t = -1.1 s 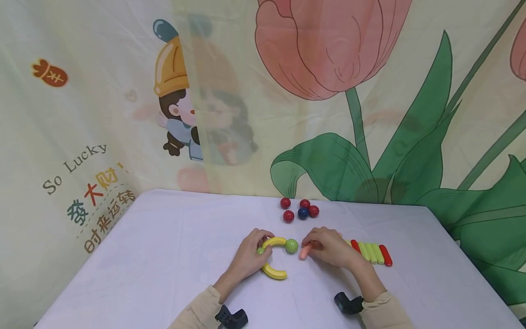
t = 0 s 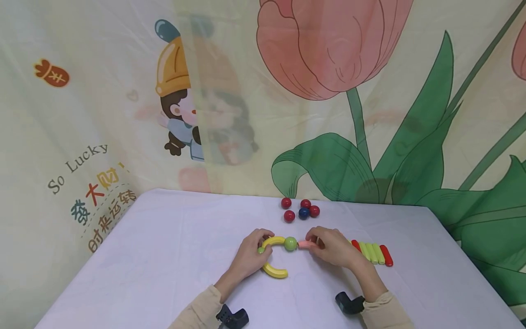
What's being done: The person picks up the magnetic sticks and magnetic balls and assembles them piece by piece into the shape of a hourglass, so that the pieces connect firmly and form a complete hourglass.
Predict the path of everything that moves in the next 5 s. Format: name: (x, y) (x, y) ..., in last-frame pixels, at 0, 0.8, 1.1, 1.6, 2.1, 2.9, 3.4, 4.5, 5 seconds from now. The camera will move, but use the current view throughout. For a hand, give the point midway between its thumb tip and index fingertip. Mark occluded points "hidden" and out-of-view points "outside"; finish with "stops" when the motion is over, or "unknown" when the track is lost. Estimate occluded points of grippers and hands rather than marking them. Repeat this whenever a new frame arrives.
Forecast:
pink curved magnetic stick: (308, 245) (305, 248) (304, 249) (303, 257) (299, 253) (296, 252) stops
left hand: (271, 242) (270, 242) (274, 241) (279, 276) (284, 283) (285, 256) (270, 242) stops
right hand: (306, 247) (300, 249) (299, 250) (296, 252) (293, 250) (290, 248) (290, 248) (294, 227) (289, 216)

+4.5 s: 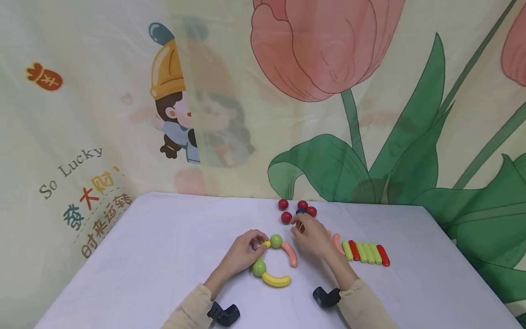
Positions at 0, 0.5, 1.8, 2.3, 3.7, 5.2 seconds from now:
red magnetic ball: (286, 218) (286, 218) (289, 223) (292, 227) (296, 243) (291, 265)
left hand: (265, 245) (266, 245) (265, 245) (265, 245) (265, 242) (279, 278)
right hand: (291, 228) (286, 218) (285, 224) (288, 229) (293, 244) (289, 267)

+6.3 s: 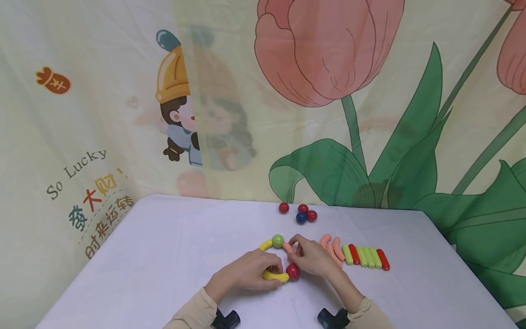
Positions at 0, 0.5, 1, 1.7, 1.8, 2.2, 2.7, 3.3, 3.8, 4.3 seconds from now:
red straight magnetic stick: (383, 260) (383, 260) (383, 260) (383, 260) (383, 260) (383, 260) (383, 260) (383, 260) (385, 260) (378, 243)
left hand: (280, 283) (280, 283) (275, 254) (264, 248) stops

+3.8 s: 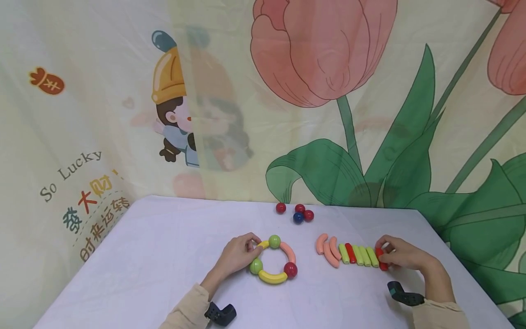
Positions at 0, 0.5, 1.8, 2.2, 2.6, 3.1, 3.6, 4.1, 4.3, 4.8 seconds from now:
red straight magnetic stick: (381, 259) (373, 241) (320, 242) (309, 246) (303, 250) (297, 254) (292, 257) stops
left hand: (260, 247) (260, 247) (260, 247) (260, 247) (260, 247) (260, 247) (260, 247) (259, 248) (256, 252) (272, 245)
right hand: (377, 255) (368, 239) (318, 239) (307, 245) (300, 248) (294, 253) (291, 258) (295, 253) (310, 245) (348, 239)

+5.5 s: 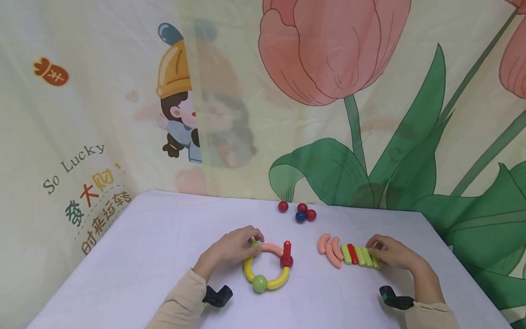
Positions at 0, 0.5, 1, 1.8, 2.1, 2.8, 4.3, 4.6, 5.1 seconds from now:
yellow and green magnetic arc assembly: (260, 271) (261, 273) (267, 276) (276, 278) (280, 276) stops
pink curved magnetic stick: (273, 249) (272, 250) (263, 250) (257, 263) (255, 267) (256, 264) (256, 265) (256, 265) (253, 273)
red magnetic ball: (286, 261) (284, 260) (276, 252) (274, 249) (273, 249) (274, 248) (273, 248) (273, 248) (263, 254)
red straight magnetic stick: (287, 249) (283, 249) (275, 242) (272, 240) (271, 240) (272, 237) (272, 237) (272, 237) (263, 244)
lime green straight magnetic stick: (375, 259) (376, 259) (378, 252) (345, 242) (331, 244) (306, 252) (297, 263) stops
left hand: (261, 247) (271, 250) (262, 250) (265, 250) (266, 250) (272, 249) (270, 251) (268, 252) (262, 256)
right hand: (367, 250) (370, 252) (372, 246) (340, 237) (327, 240) (302, 250) (296, 263) (301, 255) (336, 242)

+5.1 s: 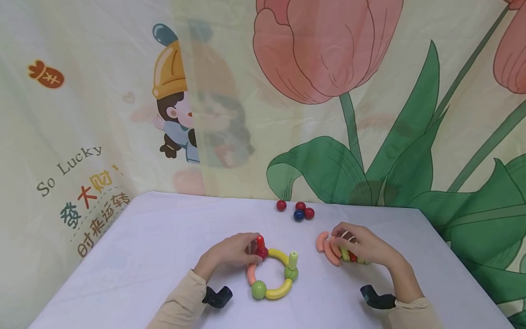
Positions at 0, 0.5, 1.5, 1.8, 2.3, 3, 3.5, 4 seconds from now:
yellow and green magnetic arc assembly: (278, 278) (279, 278) (279, 272) (280, 274) (281, 273) (280, 269) (281, 256) (278, 250)
pink curved magnetic stick: (251, 272) (253, 272) (254, 276) (255, 278) (255, 277) (256, 279) (263, 277) (270, 274)
red magnetic ball: (261, 253) (263, 251) (258, 253) (256, 257) (257, 257) (255, 258) stops
lime green straight magnetic stick: (293, 260) (294, 260) (291, 249) (290, 250) (290, 249) (288, 246) (280, 235) (273, 230)
lime green straight magnetic stick: (366, 255) (366, 254) (367, 254) (367, 254) (365, 248) (347, 241) (329, 243) (318, 244)
left hand: (260, 255) (265, 257) (259, 257) (254, 248) (273, 250) (272, 250) (266, 244) (258, 243)
right hand: (333, 240) (356, 243) (362, 247) (362, 247) (361, 243) (343, 237) (326, 240) (315, 240)

